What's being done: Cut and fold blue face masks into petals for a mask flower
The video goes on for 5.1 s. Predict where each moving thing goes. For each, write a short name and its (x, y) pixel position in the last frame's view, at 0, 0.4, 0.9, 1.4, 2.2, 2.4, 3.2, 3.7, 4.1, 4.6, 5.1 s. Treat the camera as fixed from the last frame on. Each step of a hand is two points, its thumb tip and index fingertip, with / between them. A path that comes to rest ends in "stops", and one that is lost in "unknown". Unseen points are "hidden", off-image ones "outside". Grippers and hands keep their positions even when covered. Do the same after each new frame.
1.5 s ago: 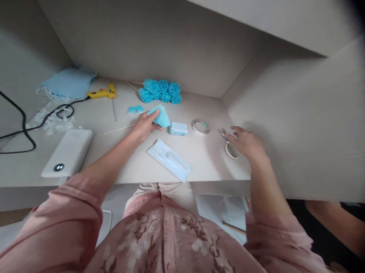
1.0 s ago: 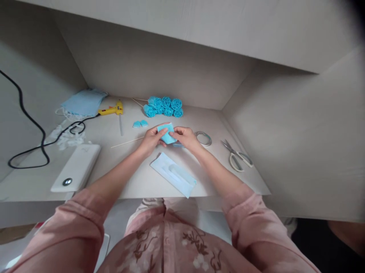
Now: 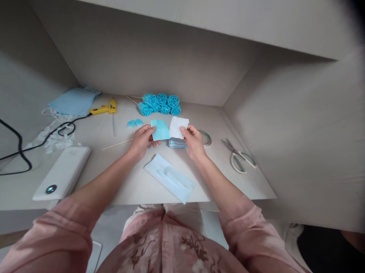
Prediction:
white cut mask piece: (179, 127) (182, 126) (174, 132) (170, 133) (169, 140) (169, 142) (169, 141) (181, 130) (174, 144) (169, 144) (170, 143)
left hand: (158, 127)/(154, 132) (160, 133)/(159, 132) (161, 133)/(160, 136) (158, 126)/(162, 124) (170, 138)/(166, 143) (170, 138)/(165, 141) (171, 138)/(165, 141) (163, 131)/(161, 137) (165, 133)/(164, 135) (169, 136)/(169, 140) (172, 139)/(168, 142)
right hand: (181, 127)/(182, 130) (186, 125)/(186, 129) (177, 133)/(174, 131) (173, 135)/(175, 137) (173, 135)/(172, 123) (170, 136)/(172, 138) (172, 134)/(172, 133) (189, 123)/(187, 124) (177, 133)/(177, 133) (173, 135)/(171, 137) (171, 137)/(170, 134)

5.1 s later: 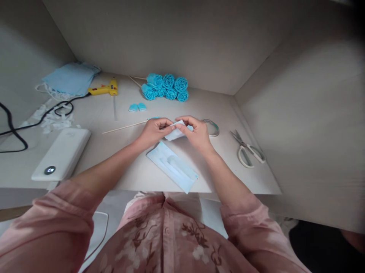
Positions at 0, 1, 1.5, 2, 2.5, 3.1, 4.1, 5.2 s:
white cut mask piece: (176, 130) (183, 122) (177, 128) (175, 127) (175, 128) (176, 126) (176, 128) (201, 107)
left hand: (178, 127)/(174, 129) (156, 110)/(151, 119) (178, 125)/(173, 129) (175, 123)/(169, 128) (177, 125)/(171, 128) (177, 125)/(174, 127) (175, 122)/(172, 125) (182, 150)/(188, 137)
right hand: (177, 124)/(176, 121) (191, 113)/(191, 117) (184, 118)/(182, 122) (181, 119)/(181, 124) (180, 122)/(181, 124) (185, 117)/(184, 124) (181, 120)/(183, 128) (208, 100)/(207, 104)

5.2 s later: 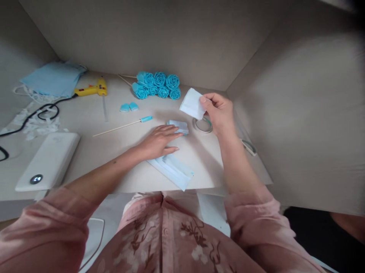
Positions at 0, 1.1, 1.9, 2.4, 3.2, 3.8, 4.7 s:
white cut mask piece: (193, 104) (183, 125) (191, 117) (178, 126) (180, 127) (190, 111) (177, 126)
left hand: (177, 148)/(182, 135) (164, 129)/(171, 128) (175, 143)/(181, 134) (176, 147)/(178, 141) (176, 148)/(179, 138) (175, 141)/(175, 136) (175, 142)/(174, 140)
right hand: (200, 97)/(200, 101) (186, 120)/(187, 123) (191, 114)/(193, 118) (181, 124)/(181, 126) (184, 124)/(183, 121) (198, 113)/(198, 114) (180, 123)/(178, 118)

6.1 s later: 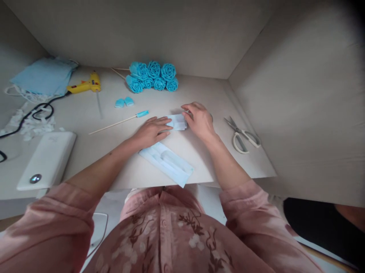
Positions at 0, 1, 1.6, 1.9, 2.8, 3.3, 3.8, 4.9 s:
stack of cut blue mask pieces: (177, 125) (166, 116) (168, 119) (168, 119) (175, 124) (173, 124) (176, 126) (173, 125)
left hand: (169, 133)/(173, 130) (160, 119)/(158, 103) (165, 127)/(162, 105) (163, 122)/(165, 119) (166, 127)/(163, 125) (161, 121)/(165, 118) (164, 123)/(169, 119) (161, 120)/(164, 121)
right hand: (183, 114)/(179, 111) (168, 119)/(172, 113) (170, 126)/(168, 107) (172, 124)/(167, 108) (176, 121)/(173, 119) (176, 120)/(173, 120) (176, 122)/(174, 121) (178, 124)/(173, 121)

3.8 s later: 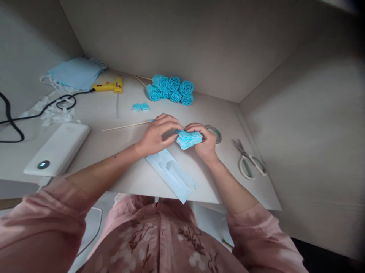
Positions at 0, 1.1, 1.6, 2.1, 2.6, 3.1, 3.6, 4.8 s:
stack of cut blue mask pieces: (189, 139) (186, 137) (186, 137) (183, 134) (181, 131) (179, 132) (179, 133) (175, 126)
left hand: (177, 134)/(183, 131) (175, 130)/(178, 131) (179, 134)/(180, 131) (175, 125)/(176, 125) (175, 134)/(179, 112) (177, 138)/(177, 114) (176, 138)/(176, 115) (176, 129)/(173, 113)
right hand: (188, 134)/(186, 133) (188, 137)/(184, 133) (188, 137)/(184, 134) (186, 136)/(183, 131) (181, 136)/(181, 122) (178, 142)/(182, 119) (185, 140)/(191, 142) (182, 134)/(183, 128)

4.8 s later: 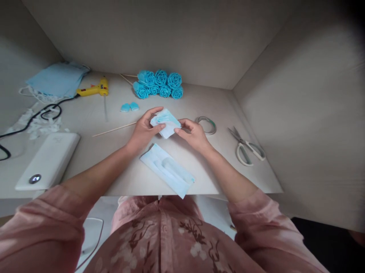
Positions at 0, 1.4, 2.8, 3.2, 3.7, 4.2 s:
stack of cut blue mask pieces: (165, 122) (169, 125) (165, 135) (163, 135) (166, 142) (164, 135)
left hand: (167, 125)/(162, 109) (167, 125)/(161, 123) (163, 121)/(164, 129) (163, 119)/(165, 127) (170, 129)/(168, 138) (164, 120)/(166, 125)
right hand: (174, 129)/(174, 123) (180, 126)/(181, 128) (183, 123)/(176, 118) (180, 127)/(178, 131) (171, 135)/(175, 139) (176, 131)/(175, 131)

